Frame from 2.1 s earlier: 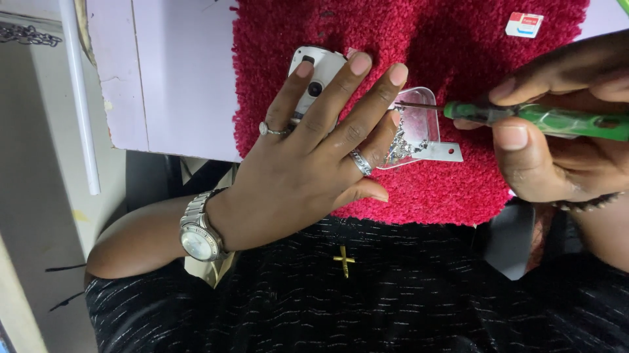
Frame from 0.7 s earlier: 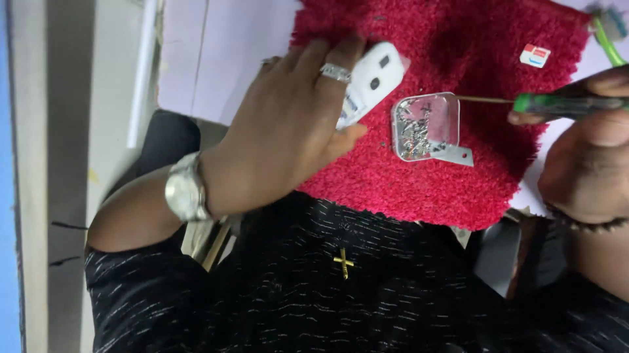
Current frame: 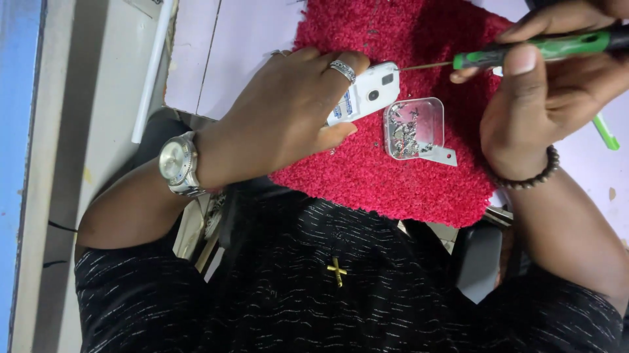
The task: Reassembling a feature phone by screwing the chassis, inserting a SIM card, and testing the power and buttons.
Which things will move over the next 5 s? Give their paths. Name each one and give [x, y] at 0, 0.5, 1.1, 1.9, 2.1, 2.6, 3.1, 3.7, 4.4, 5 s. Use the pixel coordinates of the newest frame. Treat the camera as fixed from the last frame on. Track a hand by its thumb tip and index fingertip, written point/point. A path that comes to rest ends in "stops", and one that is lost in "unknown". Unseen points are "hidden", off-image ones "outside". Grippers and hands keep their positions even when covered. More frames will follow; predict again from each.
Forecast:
green and black screwdriver: [521, 52] [520, 49] [522, 48] [487, 107] [486, 107] [470, 89] [467, 68] [476, 55] [463, 72] [484, 62]
right hand: [529, 47]/[580, 18] [527, 44]/[604, 5] [522, 41]/[593, 11] [484, 101]/[567, 106] [471, 95]/[547, 105] [434, 93]/[450, 76] [421, 78]/[480, 72] [419, 62]/[524, 34] [410, 91]/[432, 57] [428, 58]/[500, 35]

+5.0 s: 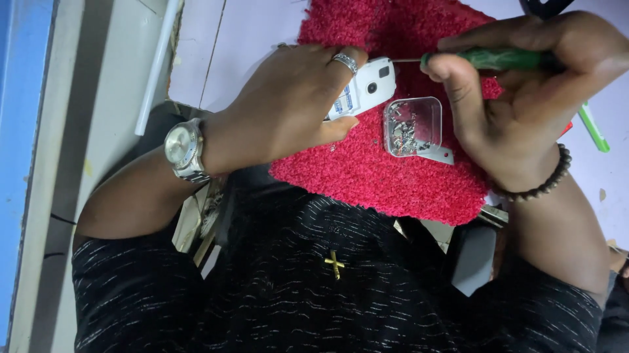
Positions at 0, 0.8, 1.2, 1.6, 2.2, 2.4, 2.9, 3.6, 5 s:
white feature phone: [346, 97] [348, 96] [346, 96] [346, 97] [347, 97] [348, 96] [347, 96] [347, 94] [356, 82]
green and black screwdriver: [486, 60] [496, 68] [482, 58] [484, 58] [502, 57] [541, 39] [471, 84] hidden hidden
left hand: [353, 123]/[358, 65] [351, 125]/[359, 65] [351, 122]/[357, 62] [352, 123]/[356, 61] [352, 124]/[359, 64] [349, 123]/[358, 69] [350, 124]/[357, 67] [353, 117]/[359, 63] [358, 108]/[362, 66]
right hand: [432, 55]/[503, 33] [446, 61]/[537, 67] [451, 72]/[505, 41] [424, 71]/[512, 50] [445, 61]/[529, 48] [482, 55]/[566, 58] [408, 95]/[470, 111] [408, 167]/[414, 75] unknown

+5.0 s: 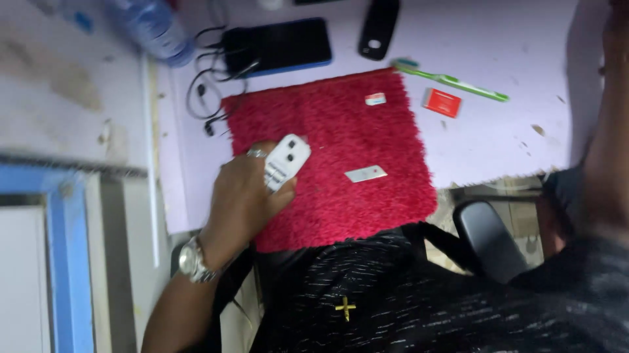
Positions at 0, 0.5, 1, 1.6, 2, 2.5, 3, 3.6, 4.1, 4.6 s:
white feature phone: [281, 169] [275, 166] [264, 161] [262, 157] [260, 158] [255, 153] [248, 162] [246, 164] [250, 163] [252, 165]
red and white SIM card: [375, 99] [375, 99] [372, 100] [343, 96] [321, 92] [305, 107] [274, 166] [279, 168] stops
left hand: [293, 184]/[279, 157] [285, 178]/[281, 149] [231, 167]/[272, 134] [230, 162]/[270, 130] [227, 164]/[270, 130] [258, 168]/[259, 132] [275, 177]/[247, 154] [275, 175]/[243, 155] [276, 175]/[248, 162] [278, 176]/[250, 162]

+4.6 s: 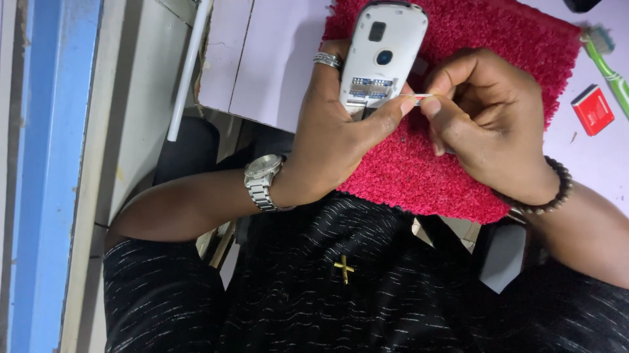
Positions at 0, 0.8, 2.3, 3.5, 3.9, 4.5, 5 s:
white feature phone: [378, 72] [372, 64] [372, 65] [371, 47] [371, 47] [390, 51] [395, 56]
red and white SIM card: [419, 99] [416, 91] [417, 92] [457, 62] [442, 72] [403, 94] [382, 92]
left hand: [409, 104]/[375, 66] [407, 96]/[371, 53] [408, 99]/[373, 53] [326, 42]/[401, 30] [330, 43]/[399, 30] [351, 56]/[396, 38] [362, 67]/[399, 46]
right hand: [423, 95]/[432, 100] [421, 94]/[434, 95] [451, 74]/[441, 76] [446, 68]/[485, 68] [442, 70]/[462, 62] [405, 111]/[445, 115] [395, 102]/[390, 110]

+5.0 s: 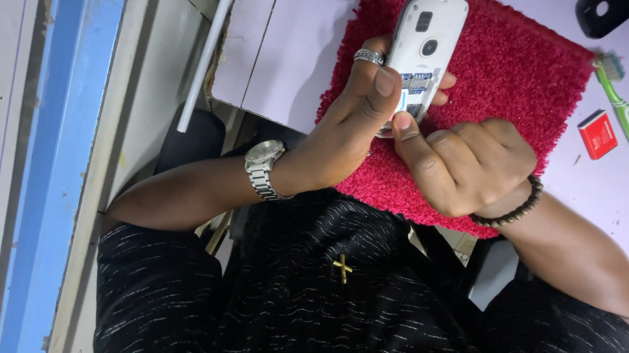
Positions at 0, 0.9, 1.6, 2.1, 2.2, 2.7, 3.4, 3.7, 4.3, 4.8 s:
left hand: [391, 78]/[422, 58] [392, 87]/[425, 60] [397, 90]/[421, 61] [406, 92]/[420, 61] [407, 94]/[421, 57] [392, 83]/[419, 48] [392, 72]/[420, 60] [390, 70]/[419, 55] [409, 106]/[415, 48] [405, 101]/[412, 55]
right hand: [414, 113]/[408, 120] [407, 114]/[400, 112] [412, 110]/[402, 112] [401, 116]/[403, 105] [395, 121]/[404, 111] [398, 122]/[479, 29] [395, 116]/[435, 61] [392, 113]/[434, 61] [437, 89]/[428, 56] [434, 95]/[428, 64]

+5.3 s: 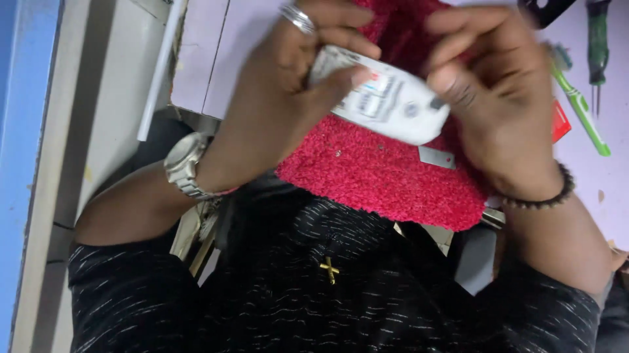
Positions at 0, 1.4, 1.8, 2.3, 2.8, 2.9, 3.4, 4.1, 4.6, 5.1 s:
white feature phone: [380, 96] [359, 91] [360, 92] [417, 69] [433, 65] [416, 69] [408, 76] [411, 88] [388, 57] [387, 58]
red and white SIM card: [368, 79] [362, 74] [363, 75] [380, 90] [409, 92] [403, 100] [395, 103] [399, 107] [381, 86] [381, 83]
left hand: [365, 78]/[366, 33] [366, 75]/[375, 44] [370, 78]/[372, 42] [385, 106]/[370, 67] [382, 88]/[378, 68] [382, 78]/[384, 30] [382, 81]/[393, 53] [387, 95]/[391, 94] [361, 58]/[377, 46] [364, 59]/[381, 46]
right hand: [431, 73]/[431, 34] [373, 116]/[358, 56] [373, 114]/[353, 81] [436, 65]/[455, 47] [429, 83]/[439, 62] [422, 88]/[430, 66] [391, 98]/[394, 77] [373, 104]/[383, 101] [392, 95]/[390, 65] [381, 86]/[378, 82]

